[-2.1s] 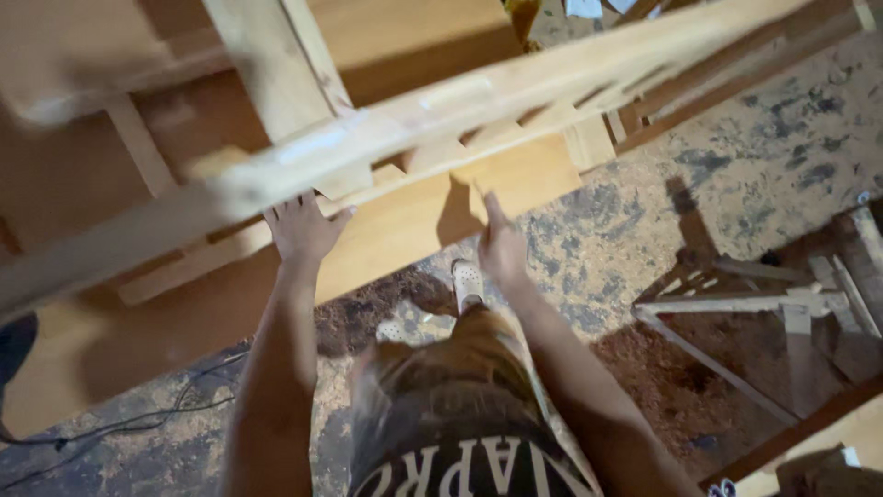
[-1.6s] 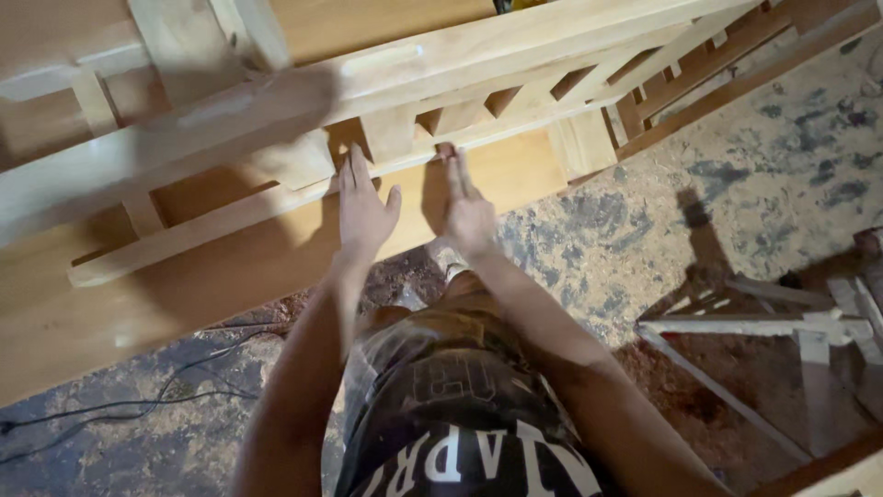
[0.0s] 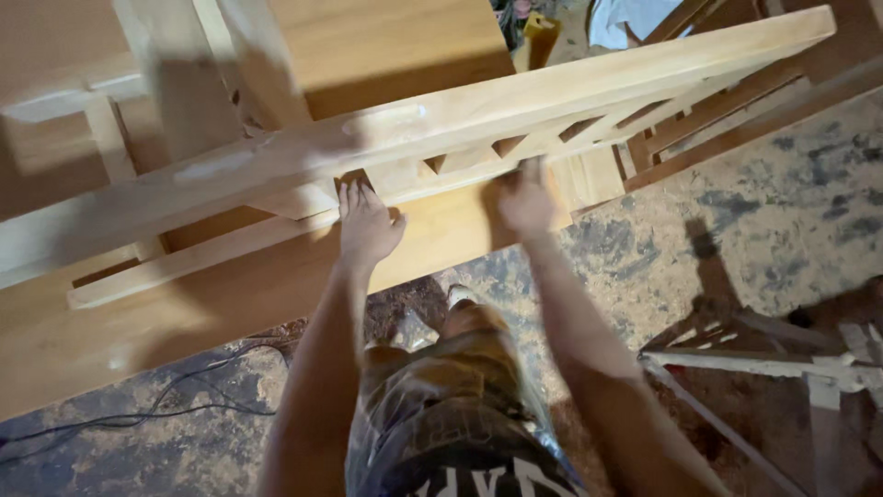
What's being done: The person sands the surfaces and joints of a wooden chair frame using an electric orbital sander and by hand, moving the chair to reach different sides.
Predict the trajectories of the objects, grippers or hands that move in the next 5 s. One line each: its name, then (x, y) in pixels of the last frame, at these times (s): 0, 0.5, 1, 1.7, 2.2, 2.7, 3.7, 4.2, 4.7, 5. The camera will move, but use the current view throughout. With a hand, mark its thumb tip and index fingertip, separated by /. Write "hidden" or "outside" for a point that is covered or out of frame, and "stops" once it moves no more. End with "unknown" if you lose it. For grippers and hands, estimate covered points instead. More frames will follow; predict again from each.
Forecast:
small reddish-brown sandpaper piece: (528, 167) (432, 186) (452, 190) (492, 176) (564, 159) (528, 202) (380, 179) (374, 172) (367, 175) (380, 182)
left hand: (404, 215)/(362, 183) (405, 210)/(368, 179) (397, 221)/(366, 189) (397, 218)/(360, 180) (394, 221)/(354, 181) (391, 221)/(349, 175) (351, 182)/(347, 170) (342, 175)/(343, 165) (344, 191)/(337, 185) (342, 178)/(338, 167)
right hand: (486, 185)/(494, 174) (431, 228)/(432, 193) (441, 222)/(450, 187) (477, 215)/(485, 185) (520, 192)/(538, 159) (537, 214)/(528, 196) (375, 209)/(375, 165) (388, 236)/(376, 177) (375, 226)/(365, 163) (405, 232)/(388, 187)

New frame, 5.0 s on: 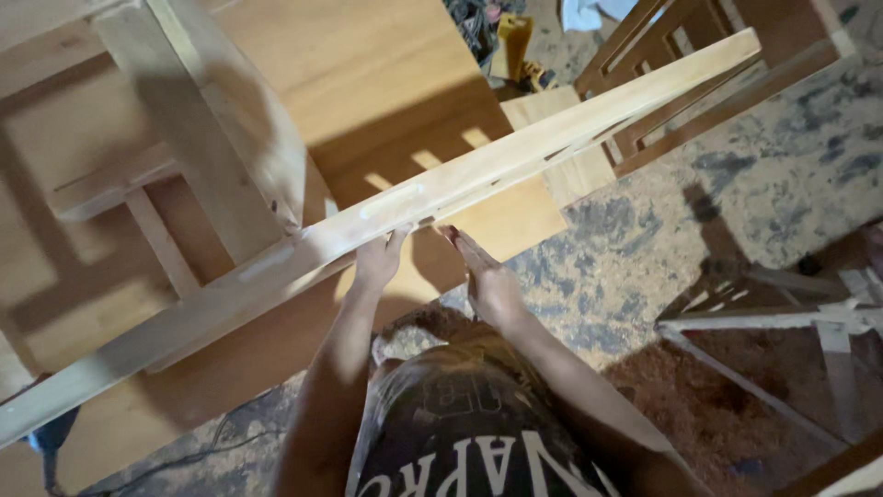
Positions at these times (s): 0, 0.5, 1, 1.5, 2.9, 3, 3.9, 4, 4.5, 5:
small reddish-brown sandpaper piece: (447, 232) (432, 220) (430, 227) (434, 220) (434, 221) (436, 226) (432, 230) (429, 229) (439, 219) (460, 236)
right hand: (475, 270)/(455, 236) (437, 256)/(436, 223) (429, 216)/(426, 242) (431, 220)/(437, 236) (425, 214)/(433, 232) (428, 222)/(438, 243) (435, 240)/(446, 262) (430, 237)/(439, 261) (427, 215)/(432, 230) (467, 244)/(470, 267)

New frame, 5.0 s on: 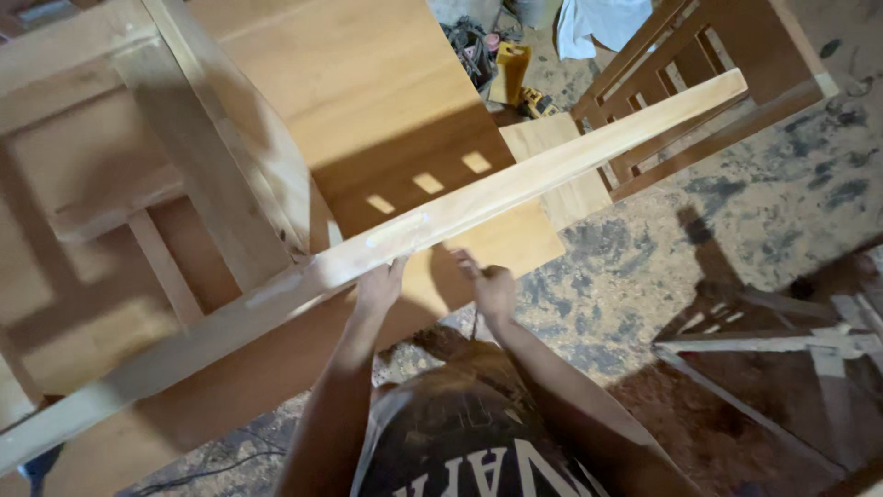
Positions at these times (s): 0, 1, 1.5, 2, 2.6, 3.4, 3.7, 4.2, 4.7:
small reddish-brown sandpaper piece: (459, 255) (483, 222) (485, 221) (491, 220) (484, 214) (485, 223) (483, 225) (485, 219) (488, 216)
left hand: (404, 255)/(397, 242) (478, 230)/(453, 211) (462, 218)/(457, 208) (464, 228)/(460, 219) (461, 222)/(456, 214) (461, 228)/(455, 216) (461, 228)/(454, 216) (461, 228)/(456, 218) (457, 219)/(449, 209)
right hand: (467, 264)/(470, 286) (479, 213)/(482, 237) (482, 214)/(487, 234) (487, 208)/(493, 225) (480, 205)/(484, 231) (486, 216)/(484, 237) (485, 219)/(483, 241) (486, 206)/(484, 234) (483, 203)/(478, 223)

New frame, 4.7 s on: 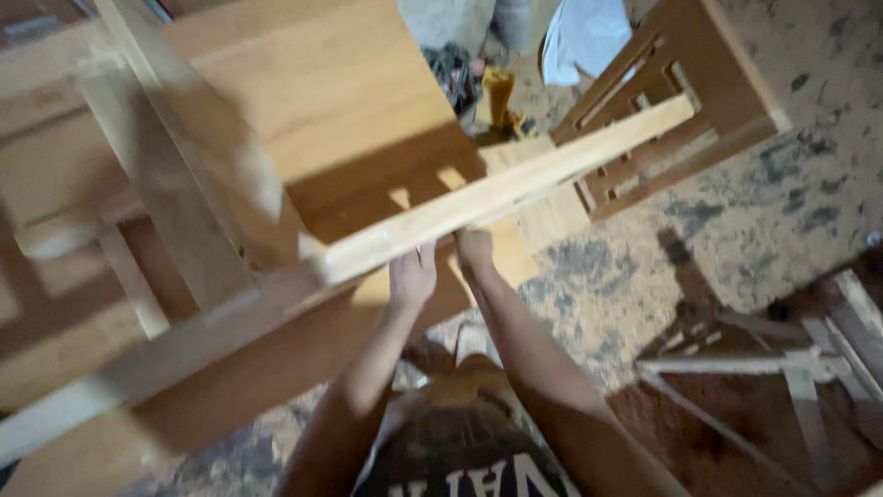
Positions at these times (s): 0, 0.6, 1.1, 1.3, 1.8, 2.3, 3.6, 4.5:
small reddish-brown sandpaper piece: (462, 232) (455, 245) (401, 224) (406, 219) (465, 227) (467, 227) (458, 242) (460, 233)
left hand: (427, 233)/(422, 224) (438, 247)/(441, 232) (396, 219)/(385, 214) (392, 222)/(379, 219) (447, 229)/(443, 222) (440, 231)/(433, 219) (435, 241)/(431, 231) (431, 242)/(424, 233)
right hand: (456, 219)/(452, 238) (457, 246)/(461, 250) (396, 256)/(401, 208) (396, 236)/(402, 208) (462, 251)/(466, 238) (471, 253)/(465, 218) (474, 267)/(461, 230) (468, 264)/(458, 223)

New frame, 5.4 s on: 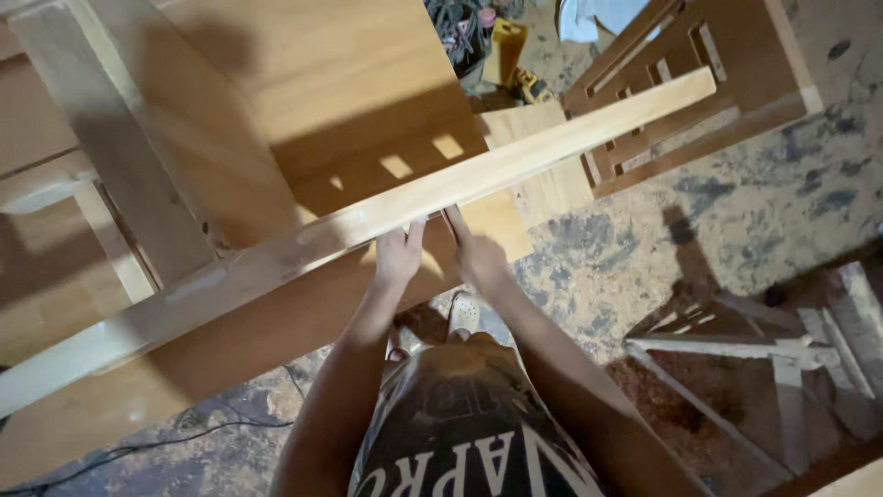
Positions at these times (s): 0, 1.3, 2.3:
small reddish-brown sandpaper piece: (450, 211) (489, 188) (484, 187)
left hand: (420, 213)/(413, 201) (400, 228)/(382, 211) (397, 216)/(384, 208)
right hand: (466, 249)/(455, 201) (490, 209)/(481, 172) (496, 219)/(491, 182)

